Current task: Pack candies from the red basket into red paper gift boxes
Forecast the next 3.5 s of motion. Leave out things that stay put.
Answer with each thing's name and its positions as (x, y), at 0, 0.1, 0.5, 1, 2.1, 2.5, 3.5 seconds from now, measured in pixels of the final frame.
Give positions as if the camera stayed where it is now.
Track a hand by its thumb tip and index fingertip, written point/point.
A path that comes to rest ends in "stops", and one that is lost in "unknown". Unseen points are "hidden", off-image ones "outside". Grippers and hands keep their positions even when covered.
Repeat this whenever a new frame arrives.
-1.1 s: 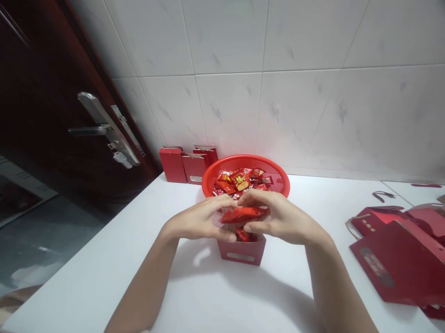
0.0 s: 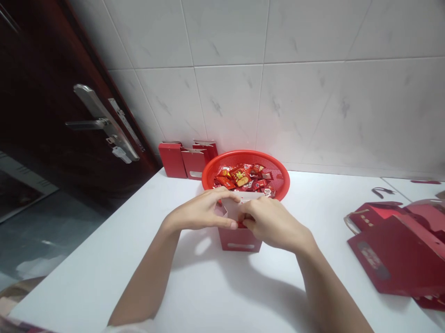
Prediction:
red paper gift box with window: (241, 231) (241, 232) (241, 227) (239, 224) (242, 216) (242, 220) (282, 236)
left hand: (239, 226)/(245, 204) (239, 226)/(244, 204) (240, 211)/(244, 204) (237, 196)/(239, 200) (232, 180)/(229, 173) (232, 183)/(232, 182) (261, 207)/(258, 199)
right hand: (255, 221)/(248, 231) (254, 222)/(246, 232) (247, 203)/(246, 210) (249, 210)/(246, 194) (254, 179)/(258, 178) (256, 183)/(257, 184) (294, 207)/(295, 215)

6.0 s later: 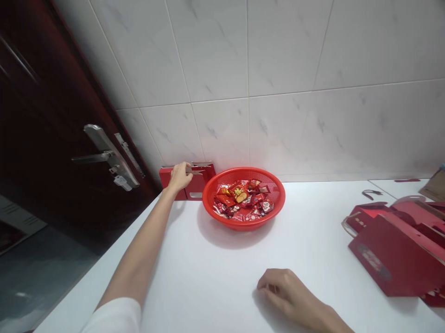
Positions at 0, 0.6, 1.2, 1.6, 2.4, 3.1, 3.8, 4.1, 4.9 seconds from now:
red paper gift box with window: (195, 185) (192, 188) (179, 211) (237, 248) (250, 257) (248, 252) stops
handful of red and white wrapped candies: hidden hidden hidden hidden hidden (255, 185) (264, 175) (272, 170) (275, 170)
left hand: (189, 174)/(192, 168) (198, 178)/(197, 175) (182, 183)/(178, 186) (239, 222)/(244, 227) (258, 187)/(259, 190) (253, 182)/(258, 181) (258, 173)/(261, 174) unknown
right hand: (268, 295)/(257, 300) (265, 291)/(259, 302) (262, 289)/(257, 295) (258, 292)/(259, 244) (281, 256)/(266, 240) (277, 209)/(275, 206) (260, 176)/(265, 173) (270, 170)/(275, 172) (272, 166)/(275, 168)

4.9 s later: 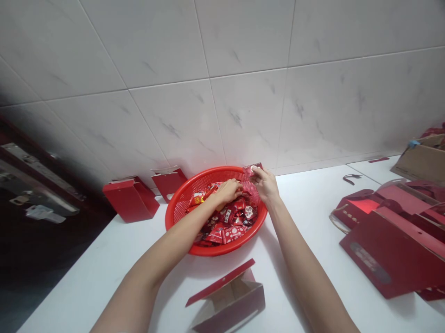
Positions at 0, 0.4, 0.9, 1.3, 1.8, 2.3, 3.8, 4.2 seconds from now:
handful of red and white wrapped candies: (254, 170) (252, 172) (245, 170) stops
left hand: (242, 192)/(242, 193) (239, 175)/(239, 179) (238, 165)/(238, 173) (238, 166)/(236, 172) (238, 164)/(236, 172) (238, 165)/(237, 173) (237, 170)/(236, 164) (237, 168)/(236, 164)
right hand: (250, 166)/(254, 168) (251, 168)/(256, 169) (243, 173)/(247, 170) (241, 176)/(243, 171) (240, 177)/(242, 172) (238, 178)/(242, 173) (240, 176)/(244, 172) (241, 175)/(245, 172)

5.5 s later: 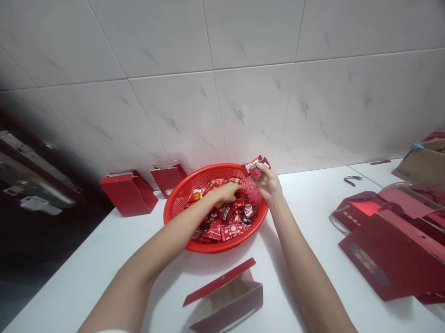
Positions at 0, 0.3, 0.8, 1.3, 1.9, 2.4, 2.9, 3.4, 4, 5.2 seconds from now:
handful of red and white wrapped candies: (257, 166) (258, 166) (259, 167) (259, 167) (252, 168) (248, 170) (247, 172) (253, 170) stops
left hand: (232, 197)/(244, 195) (238, 193)/(243, 195) (232, 188)/(236, 193) (239, 190)/(239, 193) (241, 162)/(234, 162) (240, 166)/(240, 165) (237, 167)/(238, 164) (229, 190)/(235, 191) (229, 196)/(239, 196) (236, 169)/(230, 173)
right hand: (254, 162)/(259, 168) (256, 160)/(259, 164) (258, 159)/(260, 164) (257, 160)/(260, 164) (250, 162)/(249, 164) (247, 163)/(247, 164) (245, 164)/(245, 164) (249, 162)/(251, 164) stops

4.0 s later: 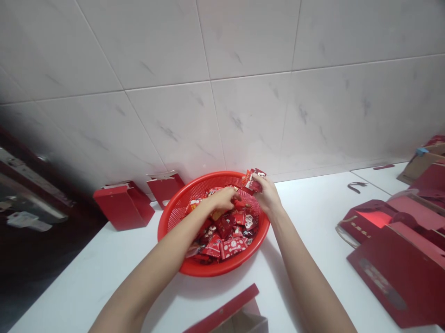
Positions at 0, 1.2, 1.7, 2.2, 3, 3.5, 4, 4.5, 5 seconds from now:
red paper gift box with window: (231, 318) (231, 318) (231, 318) (231, 318) (240, 304) (240, 307) (239, 309) (235, 293) (229, 289)
handful of red and white wrapped candies: (254, 180) (252, 181) (244, 183) (256, 177) (220, 315) (219, 311) (223, 315) hidden hidden
left hand: (228, 207)/(239, 206) (235, 179)/(229, 184) (237, 176)/(236, 179) (213, 246)/(218, 250) outside/(229, 310) outside/(224, 302) outside/(236, 287) (223, 314)/(233, 277) (212, 273)/(216, 258)
right hand: (249, 171)/(252, 175) (248, 173)/(249, 175) (242, 176)/(243, 176) (255, 169)/(252, 171) outside outside/(214, 332) outside (236, 321)/(220, 327) (238, 272)/(225, 235)

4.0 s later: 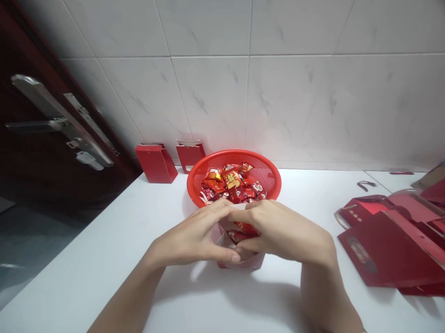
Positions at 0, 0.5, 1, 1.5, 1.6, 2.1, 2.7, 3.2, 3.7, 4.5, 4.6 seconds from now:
red paper gift box with window: (241, 250) (239, 239) (234, 236) (229, 214) (228, 215) (244, 243) outside outside (346, 247) (332, 256) (331, 257)
small pile of red and gold wrapped candies: hidden hidden hidden (344, 255) (344, 255) (344, 255) (345, 266) (321, 257) (250, 248) stops
left hand: (242, 256)/(249, 222) (241, 231)/(248, 215) (233, 210)/(234, 204) (223, 191)/(219, 177) (225, 193)/(221, 177) (253, 235)/(257, 200) (330, 256)/(336, 254) (326, 275)/(339, 267) (256, 273)/(269, 256) (323, 241)/(324, 206) (331, 238)/(332, 204)
right hand: (241, 248)/(237, 242) (249, 235)/(239, 236) (253, 211)/(245, 188) (243, 202)/(239, 186) (243, 207)/(241, 192) (277, 267)/(274, 244) outside outside (384, 265)/(402, 263) (397, 269)/(383, 255) (392, 272)/(381, 258)

